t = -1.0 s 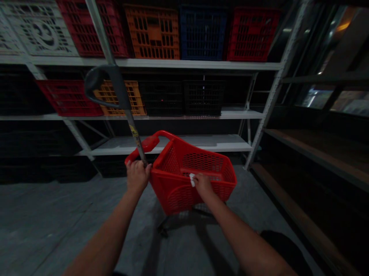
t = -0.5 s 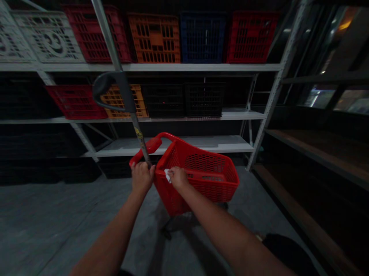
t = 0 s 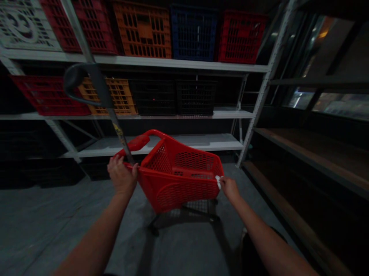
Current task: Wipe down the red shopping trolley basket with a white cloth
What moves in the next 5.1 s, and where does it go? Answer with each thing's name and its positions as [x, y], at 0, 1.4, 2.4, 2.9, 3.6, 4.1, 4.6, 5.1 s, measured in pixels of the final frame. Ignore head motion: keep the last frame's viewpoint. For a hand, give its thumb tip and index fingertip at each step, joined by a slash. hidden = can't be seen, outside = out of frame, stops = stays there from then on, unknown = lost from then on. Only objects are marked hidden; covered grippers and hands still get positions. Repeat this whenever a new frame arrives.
red shopping trolley: [174, 176] [171, 177] [167, 175] [166, 175] [166, 177] [166, 179] [170, 179] [169, 177]
white cloth: [219, 182] [204, 188] [206, 191] [206, 191] [205, 196] [212, 189] [215, 178] [198, 193]
left hand: [139, 166]/[131, 159] [174, 181]/[174, 181] [197, 184]/[193, 190] [194, 188]/[190, 194] [193, 192]/[190, 197] [195, 197]/[192, 203] [193, 195]/[190, 201] [177, 195]/[175, 201]
right hand: [220, 182]/[217, 182] [206, 189]/[203, 189] [207, 189]/[206, 189] [202, 195]/[203, 193] [206, 195]/[202, 196] [210, 191]/[208, 190] [213, 180]/[211, 181] [199, 195]/[196, 196]

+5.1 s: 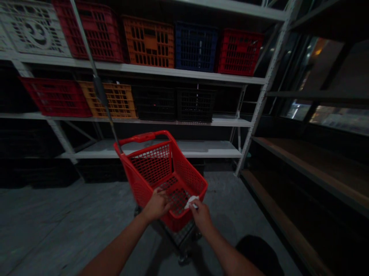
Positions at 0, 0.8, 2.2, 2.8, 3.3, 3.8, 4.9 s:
red shopping trolley: [164, 182] [158, 184] [167, 188] [163, 188] [160, 189] [157, 190] [153, 193]
white cloth: [191, 202] [199, 191] [190, 201] [183, 199] [177, 200] [174, 199] [159, 217]
left hand: [170, 202]/[168, 209] [190, 208]/[186, 211] [167, 215]/[160, 219] [163, 213]/[156, 220] [171, 212]/[168, 219] [164, 215]/[159, 224] [147, 231]/[142, 240]
right hand: [192, 204]/[190, 204] [199, 190]/[198, 191] [190, 202]/[188, 203] [182, 201]/[180, 201] [181, 201]/[179, 202] [173, 204]/[169, 199] [161, 218]/[153, 216]

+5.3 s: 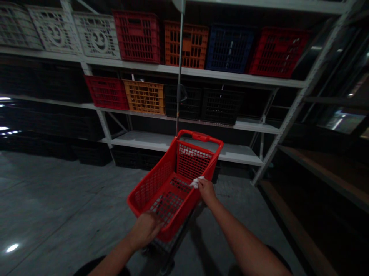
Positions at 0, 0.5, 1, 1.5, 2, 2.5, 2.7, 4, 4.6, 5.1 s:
red shopping trolley: [176, 189] [175, 185] [178, 184] [188, 186] [192, 187] [188, 187] [185, 186] [184, 181] [182, 179] [182, 178]
white cloth: [197, 182] [174, 200] [181, 196] [196, 189] [226, 173] [242, 165] [234, 168] [219, 176] [230, 180] [239, 170]
left hand: [163, 223]/[157, 230] [170, 210]/[165, 212] [170, 209]/[166, 211] [171, 207]/[167, 211] [170, 204]/[166, 208] [159, 200]/[157, 204] [164, 193]/[160, 199] [198, 180]/[191, 184] [192, 181]/[187, 183] [191, 182]/[185, 186]
right hand: [198, 184]/[193, 181] [179, 198]/[174, 196] [184, 197]/[180, 192] [198, 190]/[195, 185] [226, 176]/[225, 172] [242, 168]/[240, 164] [237, 171]/[234, 165] [224, 181]/[220, 179] [236, 180]/[232, 177] [246, 176]/[243, 173]

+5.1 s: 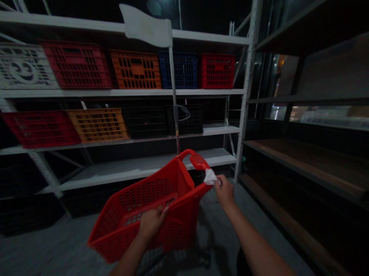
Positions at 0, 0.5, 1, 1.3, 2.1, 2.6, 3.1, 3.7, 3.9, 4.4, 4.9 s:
red shopping trolley: [157, 207] [159, 210] [157, 213] [155, 213] [150, 211] [151, 210] [147, 216] [136, 220] [132, 218] [130, 218] [126, 221]
white cloth: [210, 177] [203, 192] [205, 175] [199, 173] [206, 176] [208, 179] [200, 173] [194, 188] [189, 175] [175, 172] [169, 178]
left hand: [167, 207]/[163, 214] [169, 210]/[165, 217] [170, 211]/[165, 217] [169, 211]/[164, 217] [168, 207]/[163, 213] [164, 208]/[159, 215] [153, 218]/[147, 225] [166, 205]/[165, 202] [188, 192]/[181, 194] [179, 204]/[170, 210] [179, 210]/[171, 213]
right hand: [217, 181]/[215, 180] [207, 195]/[200, 193] [205, 174]/[205, 175] [199, 175]/[200, 176] [209, 178]/[207, 179] [210, 185]/[209, 182] [202, 173]/[202, 173] [195, 186]/[195, 186] [190, 175]/[189, 176] [180, 174]/[178, 174] [173, 177]/[169, 178]

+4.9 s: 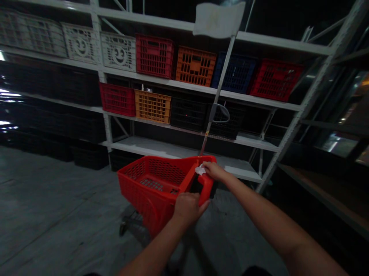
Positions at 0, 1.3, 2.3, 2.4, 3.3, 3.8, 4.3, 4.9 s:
red shopping trolley: [164, 190] [167, 189] [184, 181] [184, 181] [181, 184] [180, 185] [179, 188] [181, 189]
white cloth: [201, 169] [198, 181] [211, 180] [216, 178] [203, 169] [202, 171] [205, 174] [209, 180]
left hand: [208, 201]/[198, 201] [199, 205]/[188, 205] [196, 186]/[186, 187] [196, 186]/[186, 187] [191, 193]/[180, 191] [185, 195]/[175, 190] [182, 195]/[172, 191] [174, 192]/[166, 188]
right hand: [204, 170]/[200, 170] [203, 183]/[198, 182] [213, 184]/[212, 182] [217, 180]/[216, 180] [208, 169]/[206, 171] [207, 170]/[205, 172] unknown

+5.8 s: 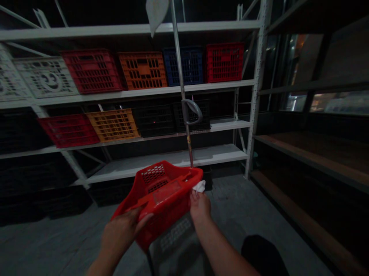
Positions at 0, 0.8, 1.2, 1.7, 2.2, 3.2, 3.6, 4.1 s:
red shopping trolley: [160, 202] [161, 206] [171, 203] [175, 193] [169, 188] [171, 199] [184, 196] [190, 191]
white cloth: [199, 186] [206, 195] [202, 186] [205, 181] [192, 184] [188, 193] [186, 187] [188, 189]
left hand: [150, 215]/[142, 208] [135, 228]/[131, 216] [138, 218]/[138, 209] [176, 195]/[174, 185] [190, 191]/[185, 197] [183, 208]/[178, 213] [176, 203]/[171, 210] [172, 198]/[171, 200]
right hand: [197, 191]/[197, 185] [207, 193]/[206, 189] [204, 183]/[199, 182] [207, 185]/[203, 180] [196, 186]/[195, 186] [189, 194]/[191, 190] [185, 190]/[186, 186] [192, 195]/[185, 190]

